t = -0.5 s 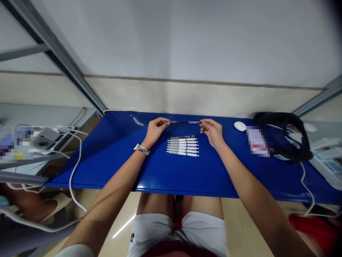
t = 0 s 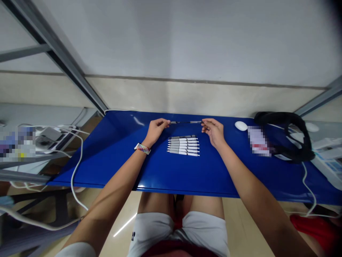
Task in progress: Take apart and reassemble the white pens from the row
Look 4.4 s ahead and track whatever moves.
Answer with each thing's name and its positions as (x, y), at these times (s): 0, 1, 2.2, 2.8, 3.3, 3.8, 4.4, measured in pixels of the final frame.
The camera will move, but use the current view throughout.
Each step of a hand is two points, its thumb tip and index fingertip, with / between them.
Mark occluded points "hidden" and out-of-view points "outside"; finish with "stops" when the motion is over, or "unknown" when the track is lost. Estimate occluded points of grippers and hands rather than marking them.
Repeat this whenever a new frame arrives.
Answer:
left hand: (170, 121)/(170, 126) (171, 121)/(169, 126) (176, 126)/(177, 121) (175, 127)/(175, 117) (175, 127)/(176, 125) (175, 128)/(176, 127) (177, 126)/(175, 123)
right hand: (204, 122)/(203, 121) (205, 122)/(204, 120) (195, 126)/(194, 124) (194, 126)/(194, 125) (195, 126)/(194, 124) (195, 126)/(194, 125) (200, 123)/(197, 121)

